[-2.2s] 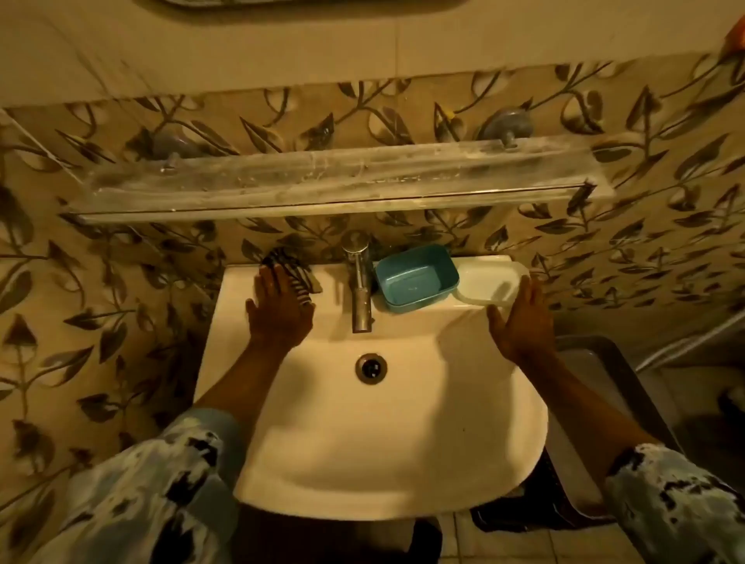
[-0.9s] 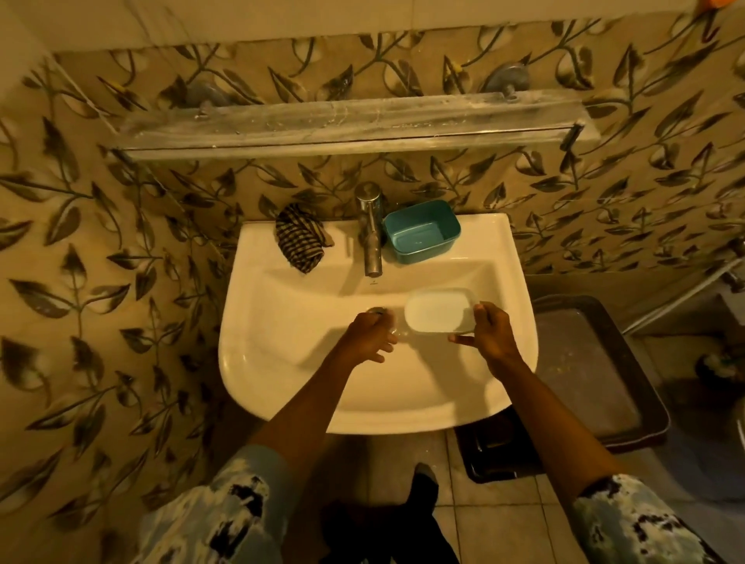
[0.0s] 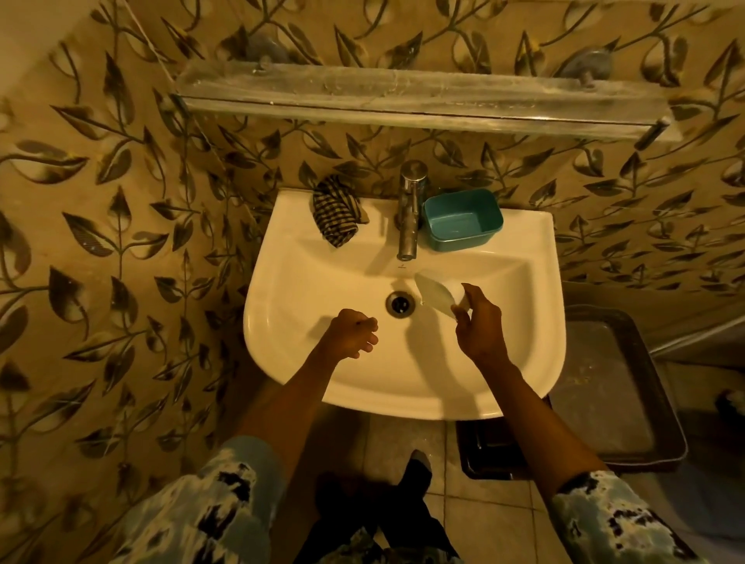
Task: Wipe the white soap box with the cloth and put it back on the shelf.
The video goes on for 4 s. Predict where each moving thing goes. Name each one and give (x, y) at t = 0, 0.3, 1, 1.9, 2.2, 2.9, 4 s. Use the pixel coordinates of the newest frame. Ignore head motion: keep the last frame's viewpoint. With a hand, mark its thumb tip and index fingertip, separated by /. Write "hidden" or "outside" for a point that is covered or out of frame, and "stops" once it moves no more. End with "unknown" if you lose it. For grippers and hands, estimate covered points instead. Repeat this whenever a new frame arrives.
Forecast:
white soap box: (439, 293) (448, 297) (429, 310) (424, 305) (431, 298) (435, 330) (472, 338)
dark checkered cloth: (336, 210) (336, 210) (336, 210) (332, 210) (347, 276) (404, 303) (428, 302)
left hand: (379, 319)/(375, 333) (376, 322)/(376, 331) (351, 257)/(346, 249) (339, 208)/(318, 209) (349, 275)/(327, 265) (429, 319)/(430, 301) (448, 338)/(445, 318)
right hand: (454, 307)/(462, 289) (451, 313)/(453, 286) (458, 314)/(461, 300) (453, 309)/(449, 296) (452, 311)/(453, 293) (427, 347)/(418, 310) (474, 311)/(458, 289)

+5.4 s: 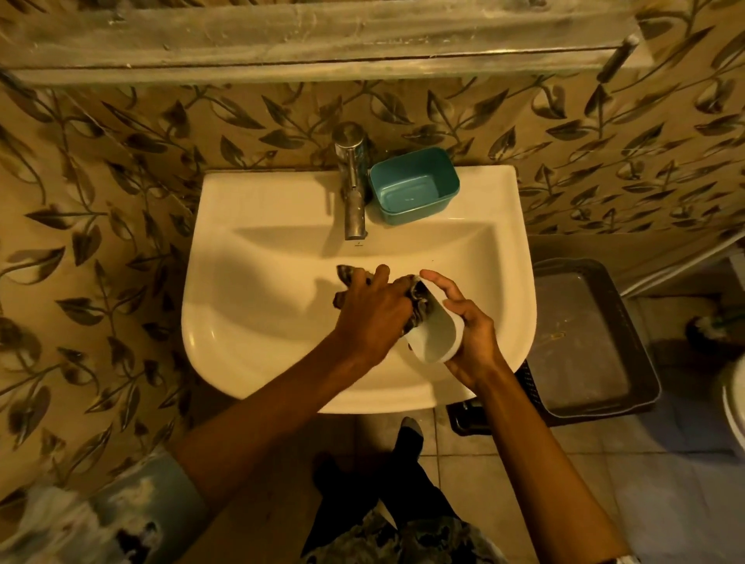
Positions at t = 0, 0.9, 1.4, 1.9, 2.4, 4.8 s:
white soap box: (434, 328) (417, 287) (408, 299) (418, 338) (417, 311) (445, 299)
dark checkered cloth: (390, 297) (379, 311) (380, 286) (399, 267) (396, 258) (427, 327)
left hand: (389, 321)/(400, 299) (382, 280)/(389, 277) (399, 288)/(393, 283) (406, 273)/(404, 268) (389, 254)/(392, 261) (440, 347)/(440, 301)
right hand: (443, 302)/(421, 275) (440, 276)/(427, 258) (407, 276)/(388, 270) (415, 288)/(385, 296) (413, 282)/(388, 291) (470, 277)/(449, 261)

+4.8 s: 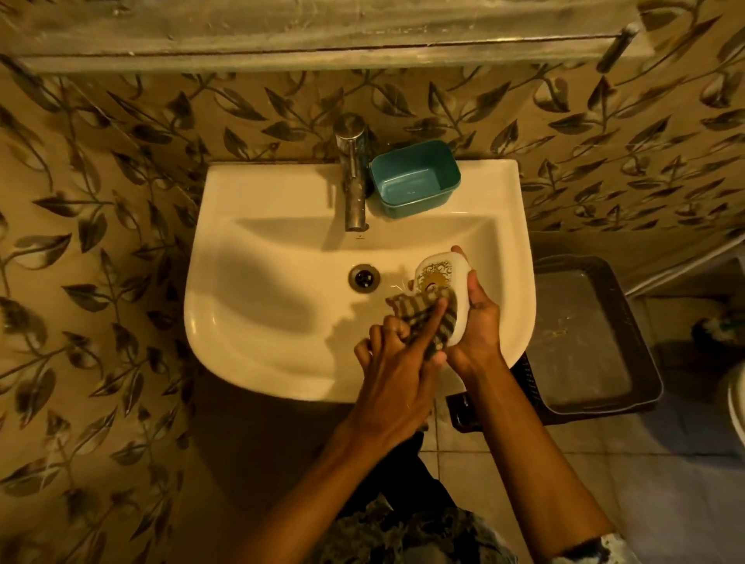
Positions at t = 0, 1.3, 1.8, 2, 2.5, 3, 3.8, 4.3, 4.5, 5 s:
white soap box: (443, 291) (466, 278) (456, 307) (446, 313) (434, 307) (349, 224) outside (218, 8) (226, 18) (229, 22)
dark checkered cloth: (424, 316) (443, 296) (286, 239) (256, 143) (279, 174) stops
left hand: (436, 336)/(437, 291) (474, 322)/(472, 299) (270, 207)/(281, 213) (260, 148)/(257, 135) (314, 211)/(316, 195) (311, 182)/(319, 151) outside (172, 36)/(160, 26) (176, 37)/(169, 29) (125, 121)/(129, 118)
right hand: (468, 269)/(448, 254) (490, 274)/(457, 266) (474, 274)/(455, 271) (460, 281)/(444, 275) (444, 285)/(423, 276) (315, 206)/(332, 167) outside (257, 31)/(257, 8) (263, 34)/(266, 17) (432, 147)/(429, 149)

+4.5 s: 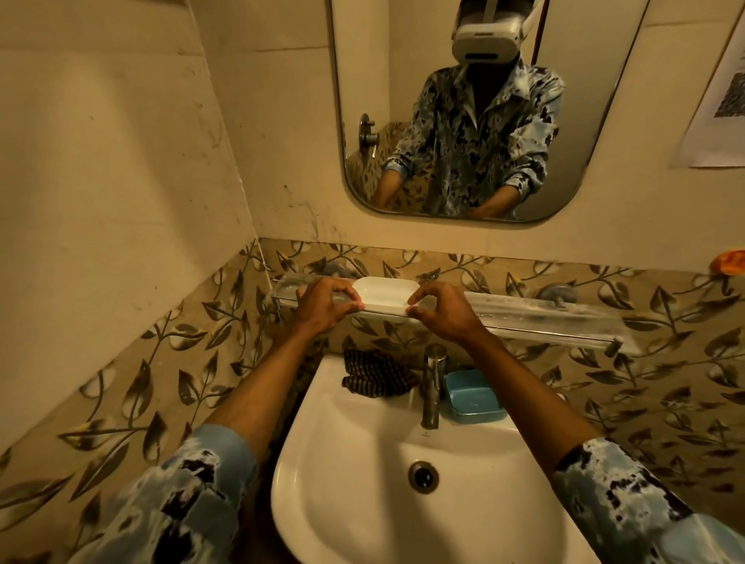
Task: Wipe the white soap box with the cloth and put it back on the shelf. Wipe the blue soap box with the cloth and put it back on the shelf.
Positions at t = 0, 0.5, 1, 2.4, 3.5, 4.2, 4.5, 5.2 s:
blue soap box: (473, 395) (473, 395) (473, 395) (491, 478) (490, 456) (510, 465) (503, 443) (498, 452)
dark checkered cloth: (377, 373) (377, 373) (377, 373) (374, 390) (494, 457) (498, 484) (501, 501) (508, 503)
left hand: (363, 304)/(360, 299) (317, 334)/(319, 332) (390, 452)/(395, 450) (390, 397)/(377, 390) (480, 456)/(484, 442) (501, 492)/(509, 476) (492, 506)/(491, 481) (495, 508)/(501, 489)
right hand: (407, 308)/(409, 301) (498, 381)/(495, 381) (482, 423)/(481, 398) (506, 479)/(497, 478) (499, 461)/(485, 444) (524, 473)/(510, 456) (526, 454)/(512, 437) (537, 459)/(503, 443)

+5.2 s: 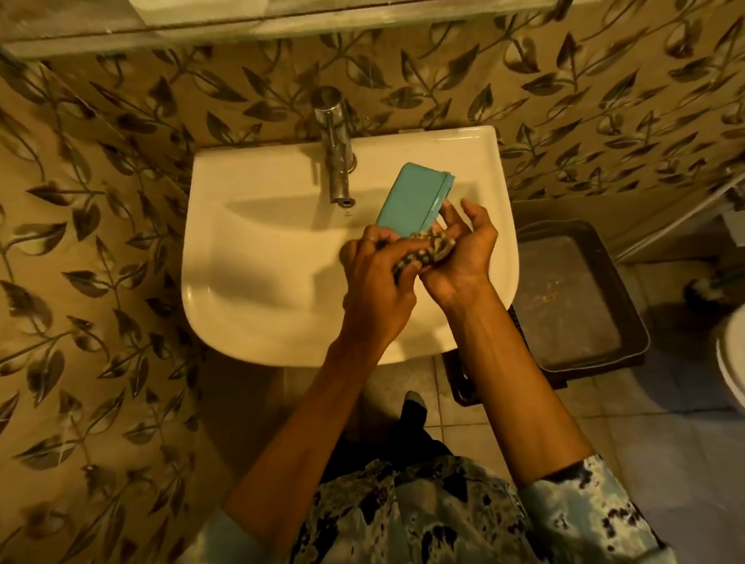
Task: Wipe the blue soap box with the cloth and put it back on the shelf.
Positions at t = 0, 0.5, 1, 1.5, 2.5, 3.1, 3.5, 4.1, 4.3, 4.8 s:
blue soap box: (413, 205) (395, 251) (408, 232) (404, 248) (425, 246) (422, 247) (403, 247) (421, 233) (408, 258) (404, 261)
dark checkered cloth: (424, 252) (421, 176) (361, 276) (405, 206) (416, 212) (372, 271) (368, 248) (354, 249) (403, 228) (371, 286)
left hand: (412, 262)/(418, 241) (414, 168)/(420, 156) (360, 251)/(367, 237) (387, 206)/(389, 188) (405, 219)/(411, 208) (374, 223)/(381, 222) (358, 208)/(365, 200) (339, 246)/(354, 238) (384, 227)/(393, 209) (360, 248)/(374, 231)
right hand: (456, 198)/(418, 192) (412, 202)/(388, 210) (418, 250)/(411, 209) (416, 198)/(401, 219) (443, 216)/(432, 241) (462, 217)/(446, 234) (426, 212)/(420, 241) (451, 193)/(449, 233) (428, 203)/(416, 240) (418, 236)/(416, 258)

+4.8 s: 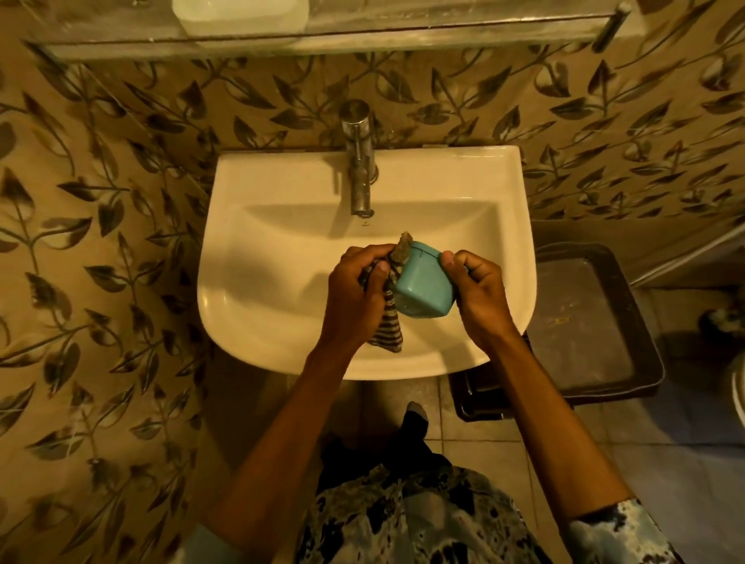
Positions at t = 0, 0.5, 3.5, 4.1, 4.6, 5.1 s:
blue soap box: (424, 280) (438, 268) (460, 276) (464, 264) (467, 254) (426, 240)
dark checkered cloth: (389, 302) (409, 248) (436, 266) (421, 262) (401, 281) (423, 231)
left hand: (381, 264)/(395, 247) (398, 244)/(400, 222) (408, 259)/(428, 246) (417, 244)/(434, 234) (388, 244)/(396, 233) (413, 242)/(413, 227)
right hand: (439, 255)/(436, 278) (474, 240)/(467, 266) (486, 268)/(459, 254) unknown

